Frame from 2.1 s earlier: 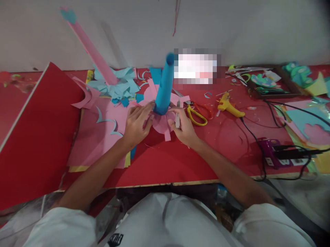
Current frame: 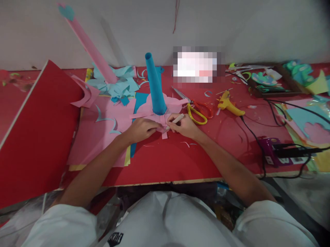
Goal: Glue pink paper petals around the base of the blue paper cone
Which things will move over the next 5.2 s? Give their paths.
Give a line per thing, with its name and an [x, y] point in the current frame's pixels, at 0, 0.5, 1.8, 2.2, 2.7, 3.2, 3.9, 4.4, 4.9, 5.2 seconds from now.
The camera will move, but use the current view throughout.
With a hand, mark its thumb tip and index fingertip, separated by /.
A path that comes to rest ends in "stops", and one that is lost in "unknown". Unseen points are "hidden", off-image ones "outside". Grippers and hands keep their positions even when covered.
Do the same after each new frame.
slim beige craft knife: [177, 119] [177, 120] [180, 114] [177, 117] [177, 115] [186, 108] [175, 114] stops
left hand: [153, 127]/[161, 129] [153, 127]/[161, 129] [147, 115]/[155, 117] [148, 117]/[156, 117] [149, 117]/[158, 113] [149, 115]/[157, 111] [153, 124]/[158, 123] stops
right hand: [166, 123]/[169, 126] [165, 125]/[168, 127] [172, 114]/[171, 106] [168, 119]/[167, 108] [168, 117]/[168, 106] [178, 108]/[173, 107] [167, 115]/[165, 117] stops

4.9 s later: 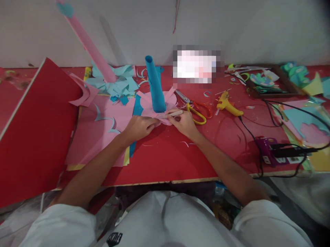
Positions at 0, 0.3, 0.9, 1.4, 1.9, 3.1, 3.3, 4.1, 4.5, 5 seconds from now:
slim beige craft knife: [175, 113] [175, 113] [175, 112] [176, 112] [176, 112] [182, 111] [177, 117] [177, 125] [178, 114] [169, 125]
left hand: [151, 124]/[157, 123] [152, 124]/[158, 123] [152, 123]/[158, 123] [152, 123]/[159, 122] [152, 123]/[158, 123] [147, 116]/[154, 115] [145, 114]/[153, 110] [145, 113]/[152, 111] [154, 121]/[159, 118] [119, 99]/[122, 93]
right hand: [166, 115]/[165, 117] [166, 114]/[164, 116] [167, 114]/[165, 115] [168, 113]/[166, 115] [167, 113]/[166, 115] [175, 108]/[171, 106] [170, 115]/[166, 112] [174, 121]/[164, 118] [176, 118]/[163, 117] [160, 134]/[158, 123]

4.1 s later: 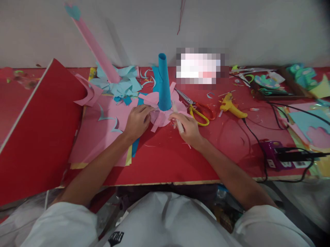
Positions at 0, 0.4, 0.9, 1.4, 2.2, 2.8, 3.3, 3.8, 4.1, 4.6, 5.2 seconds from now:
slim beige craft knife: [180, 126] [181, 115] [172, 126] [164, 121] stops
pink paper offcut with curved cutouts: [90, 93] [90, 93] [90, 93] [89, 93] [158, 106] [164, 113] [165, 118] [165, 118] [164, 120] [163, 122] [162, 123]
left hand: [148, 114]/[155, 112] [157, 121]/[161, 119] [123, 99]/[126, 93] [107, 99]/[110, 95] [155, 118]/[161, 118] [167, 121]/[162, 124] [165, 119]/[159, 123] [168, 121]/[160, 124] [166, 119]/[158, 125] [162, 115]/[157, 121] [154, 108]/[150, 110]
right hand: [177, 122]/[167, 119] [179, 119]/[166, 118] [162, 134]/[160, 124] [164, 130]/[159, 124] [169, 123]/[163, 115] [171, 119]/[169, 115] [168, 122]/[167, 121] [169, 121]/[167, 121] [168, 123]/[166, 123] stops

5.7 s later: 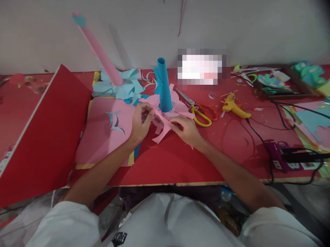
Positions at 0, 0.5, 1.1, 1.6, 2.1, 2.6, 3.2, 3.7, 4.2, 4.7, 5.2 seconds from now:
blue paper cone with pink petal base: [165, 96] [165, 96] [165, 96] [161, 76] [149, 76] stops
pink paper offcut with curved cutouts: [164, 123] [166, 124] [166, 121] [181, 111] [179, 109] [171, 109] [166, 108] [169, 110] [169, 116] [171, 124] [175, 121]
left hand: [154, 110]/[152, 110] [156, 112]/[156, 112] [161, 116]/[157, 108] [167, 81]/[159, 69] [150, 94]/[150, 96] [150, 105]/[148, 108] [141, 99]/[138, 101] [142, 99]/[140, 100] [147, 101]/[142, 99] [149, 104]/[143, 109] [151, 107]/[149, 110]
right hand: [169, 124]/[167, 125] [171, 121]/[170, 122] [171, 125]/[172, 127] [192, 105]/[192, 108] [191, 105]/[191, 107] [193, 105]/[194, 105] [187, 113]/[188, 101] [188, 104]/[193, 110] [188, 106]/[189, 111] [193, 107]/[194, 110] [201, 106]/[198, 113]

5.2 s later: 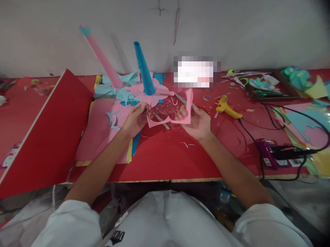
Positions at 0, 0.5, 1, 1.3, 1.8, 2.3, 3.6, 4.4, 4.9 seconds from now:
pink paper offcut with curved cutouts: [169, 120] [165, 116] [162, 121] [162, 122] [165, 118] [177, 117] [171, 127] [177, 119] [170, 119]
left hand: [147, 106]/[146, 111] [160, 115]/[156, 104] [159, 111]/[154, 114] [160, 113]/[155, 115] [147, 104]/[147, 106] [161, 120]/[161, 119] [152, 122]/[155, 107] [161, 122]/[165, 123] [161, 125]/[164, 123]
right hand: [192, 106]/[190, 112] [168, 117]/[172, 106] [163, 126]/[162, 116] [161, 129]/[158, 117] [182, 108]/[184, 110] [181, 105]/[181, 104] [176, 110]/[175, 113] [181, 107]/[180, 107] [191, 108]/[188, 107]

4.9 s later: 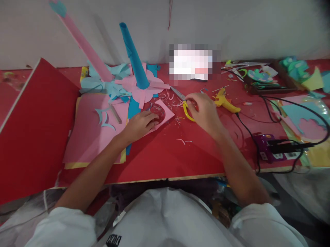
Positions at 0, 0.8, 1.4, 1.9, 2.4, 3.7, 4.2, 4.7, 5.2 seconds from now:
yellow hot glue gun: [224, 102] [225, 99] [212, 95] [206, 100] [201, 104] [183, 106] [185, 106] [187, 108] [190, 111]
left hand: [155, 122]/[158, 120] [161, 127]/[168, 121] [159, 124]/[164, 122] [162, 123]/[164, 124] [162, 120]/[163, 123] [153, 110]/[155, 112] stops
right hand: [188, 102]/[184, 102] [227, 111]/[228, 97] [208, 104]/[208, 101] unknown

